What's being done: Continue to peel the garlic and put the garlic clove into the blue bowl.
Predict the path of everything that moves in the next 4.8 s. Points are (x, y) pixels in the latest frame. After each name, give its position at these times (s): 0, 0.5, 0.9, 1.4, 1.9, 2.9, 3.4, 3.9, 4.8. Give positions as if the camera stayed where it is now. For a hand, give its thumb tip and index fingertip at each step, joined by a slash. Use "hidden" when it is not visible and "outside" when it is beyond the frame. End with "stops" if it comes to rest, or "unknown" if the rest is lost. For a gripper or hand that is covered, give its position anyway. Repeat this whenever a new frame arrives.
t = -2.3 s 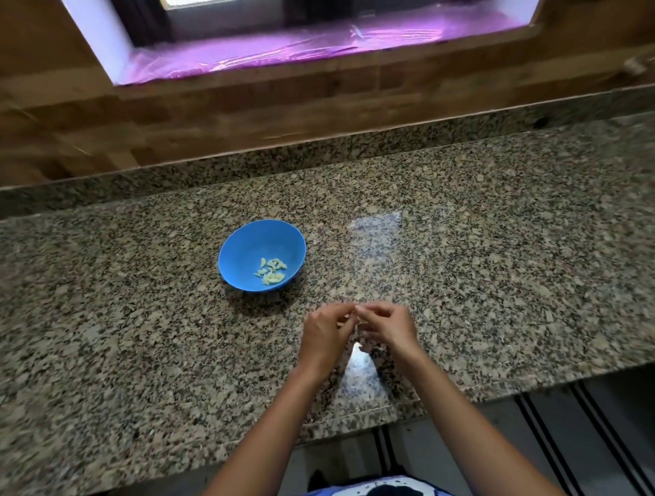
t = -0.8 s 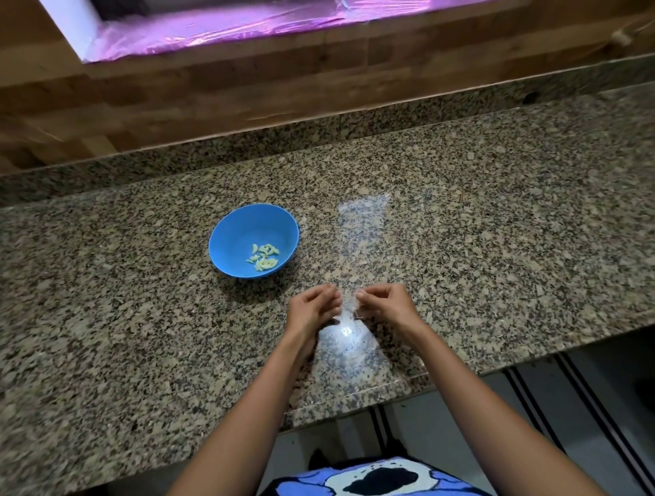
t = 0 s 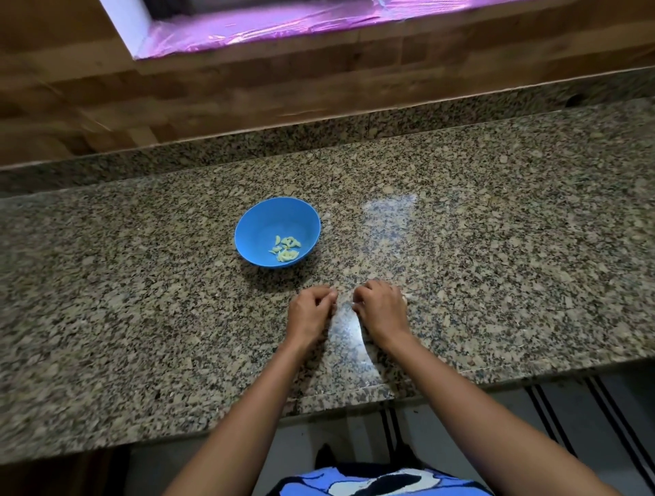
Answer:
peeled garlic clove: (334, 294) (352, 306) (340, 305) (344, 310) (347, 303) (350, 295) (353, 291) (354, 301) (353, 310)
papery garlic skin scraps: hidden (357, 281) (370, 276) stops
left hand: (335, 294)/(336, 294) (354, 306)/(353, 302) (338, 305)/(343, 305) (345, 311)/(342, 311) (348, 306)/(350, 303) (346, 294)/(349, 292) (346, 293)/(354, 292) (350, 304)/(358, 305) (349, 301)/(354, 312)
right hand: (351, 299)/(354, 295) (354, 308)/(353, 279) (357, 309)/(356, 290) (352, 322)/(354, 299) (352, 305)/(347, 296) (349, 294)/(345, 305) (352, 294)/(344, 295) (360, 297)/(360, 294) (355, 308)/(354, 306)

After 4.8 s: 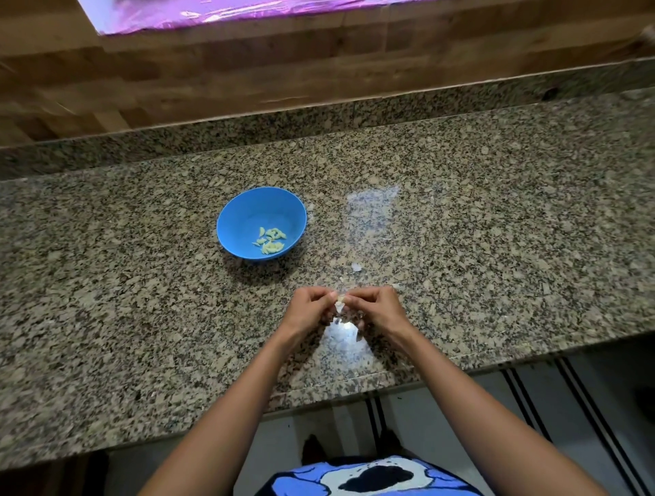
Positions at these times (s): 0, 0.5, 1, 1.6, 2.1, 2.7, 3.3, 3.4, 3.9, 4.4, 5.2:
peeled garlic clove: (340, 302) (345, 289) (341, 293) (311, 284) (311, 284) (311, 284) (311, 284) (311, 284) (311, 284) (311, 284) hidden
papery garlic skin scraps: (356, 267) (356, 267) (356, 267) (359, 265) hidden hidden hidden hidden hidden hidden (182, 402)
left hand: (336, 293)/(342, 303) (337, 295)/(329, 313) (340, 296)/(336, 285) (361, 259)/(369, 243) (369, 274)/(337, 252) (393, 247)/(392, 233) (388, 355)/(374, 295) (394, 344)/(377, 290) (447, 326)/(452, 291) (362, 343)/(389, 328) (181, 412)/(180, 403)
right hand: (343, 300)/(341, 297) (346, 290)/(346, 285) (342, 296)/(344, 291) (377, 297)/(373, 276) (427, 280)/(431, 260) (431, 263)/(436, 246) (451, 282)/(468, 263) (456, 287)/(472, 270) (483, 300)/(490, 286) (441, 294)/(444, 283) (226, 325)/(214, 326)

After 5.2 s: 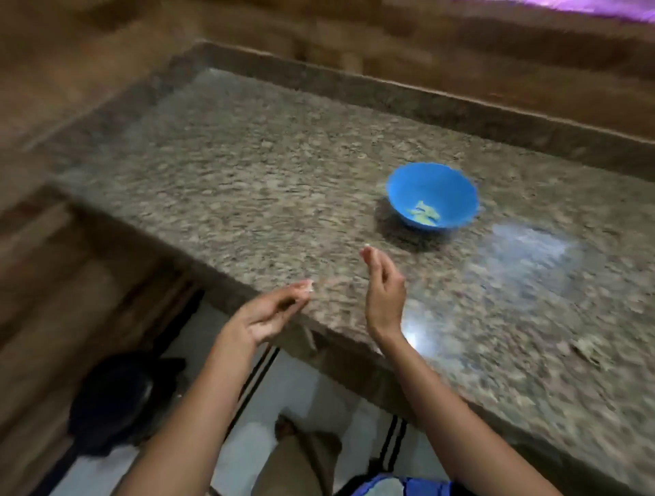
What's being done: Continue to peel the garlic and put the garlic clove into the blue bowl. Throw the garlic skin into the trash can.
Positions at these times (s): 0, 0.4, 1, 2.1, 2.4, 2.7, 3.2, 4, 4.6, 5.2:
papery garlic skin scraps: (308, 286) (44, 363) (38, 385) (107, 377) hidden hidden hidden hidden hidden hidden
partial garlic bulb: (591, 350) (591, 350) (591, 350) (591, 350) (591, 350) (591, 350) (591, 350) (533, 314) (499, 291) (536, 319)
peeled garlic clove: hidden hidden hidden hidden hidden hidden hidden hidden (500, 282) (470, 297)
left hand: (302, 293)/(310, 285) (41, 370)/(39, 359) (42, 390)/(36, 379) (109, 383)/(111, 377) (67, 337)/(68, 328) (142, 221)/(142, 208) (428, 294)/(428, 273) (452, 207)/(460, 200) (501, 283)/(509, 278) (471, 296)/(472, 299)
right hand: (372, 254)/(360, 249) (94, 307)/(96, 303) (120, 314)/(133, 312) (119, 355)/(123, 363) (78, 321)/(74, 324) (164, 209)/(152, 213) (544, 341)/(551, 333) (531, 305)/(541, 303) (502, 285)/(502, 279) (531, 312)/(539, 312)

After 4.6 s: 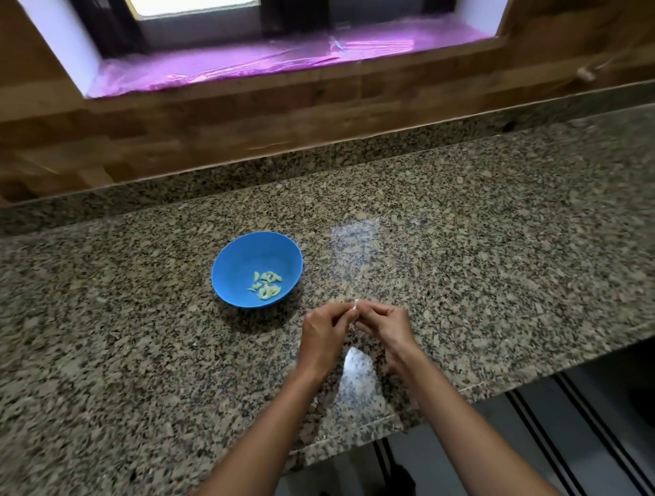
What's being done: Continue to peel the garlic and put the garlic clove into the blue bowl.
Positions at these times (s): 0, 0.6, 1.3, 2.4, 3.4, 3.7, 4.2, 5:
partial garlic bulb: (359, 312) (396, 309) hidden (402, 319) stops
peeled garlic clove: (354, 308) (344, 331) (349, 321) (339, 334) (344, 337) (344, 340) (338, 336) (354, 341)
left hand: (355, 309)/(357, 300) (344, 329)/(347, 332) (350, 329)/(350, 325) (327, 330)/(331, 334) (336, 332)/(339, 348) (334, 338)/(336, 354) (335, 334)/(335, 350) (352, 340)/(354, 333)
right hand: (357, 308)/(353, 303) (389, 308)/(393, 304) (354, 323)/(344, 322) (340, 333)/(339, 341) (344, 334)/(338, 347) (344, 343)/(342, 349) (342, 336)/(337, 337) (350, 344)/(347, 349)

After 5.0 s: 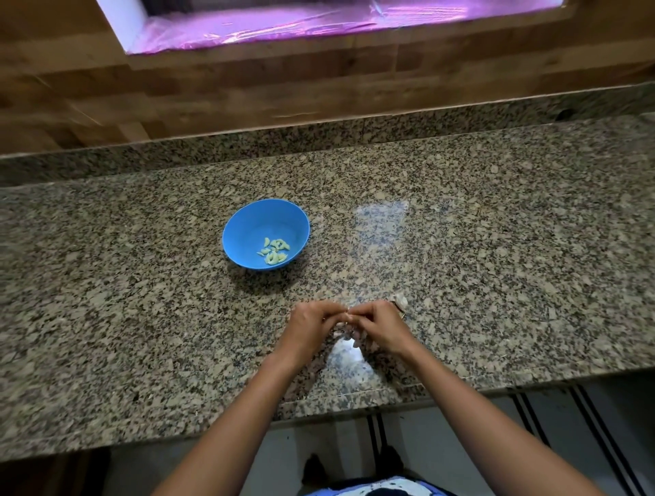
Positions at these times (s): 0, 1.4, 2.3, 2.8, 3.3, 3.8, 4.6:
peeled garlic clove: (347, 315) (347, 298) (342, 298) (334, 303) stops
left hand: (345, 313)/(348, 307) (348, 306)/(347, 289) (337, 307)/(337, 297) (329, 300)/(333, 296) (332, 309)/(330, 325) (332, 306)/(334, 304) (334, 312)/(332, 304)
right hand: (343, 317)/(340, 322) (347, 300)/(341, 309) (343, 302)/(338, 300) (337, 306)/(327, 311) (334, 301)/(332, 307) (338, 299)/(334, 298) (336, 307)/(331, 301)

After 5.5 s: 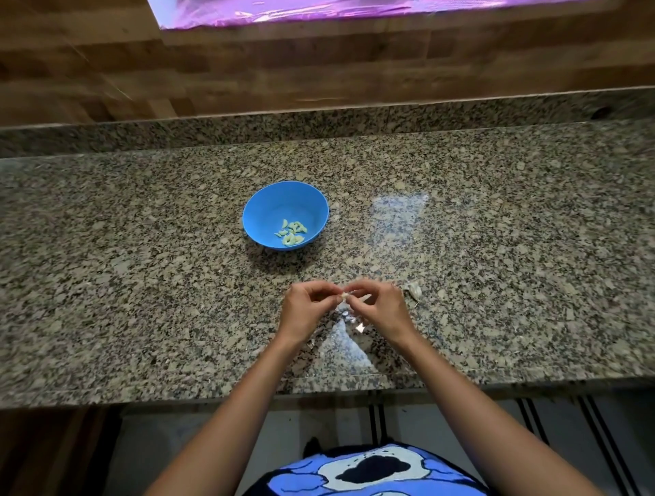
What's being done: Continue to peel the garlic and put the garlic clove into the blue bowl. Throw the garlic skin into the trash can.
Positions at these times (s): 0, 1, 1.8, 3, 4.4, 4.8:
peeled garlic clove: (344, 296) (344, 291) (290, 292) hidden hidden hidden
papery garlic skin scraps: (358, 326) hidden hidden outside outside outside
left hand: (341, 300)/(343, 290) (338, 297)/(337, 288) (373, 291)/(378, 275) (28, 462)/(12, 457) outside outside
right hand: (346, 298)/(341, 289) (349, 297)/(345, 292) (394, 303)/(394, 301) (71, 432)/(75, 431) outside outside

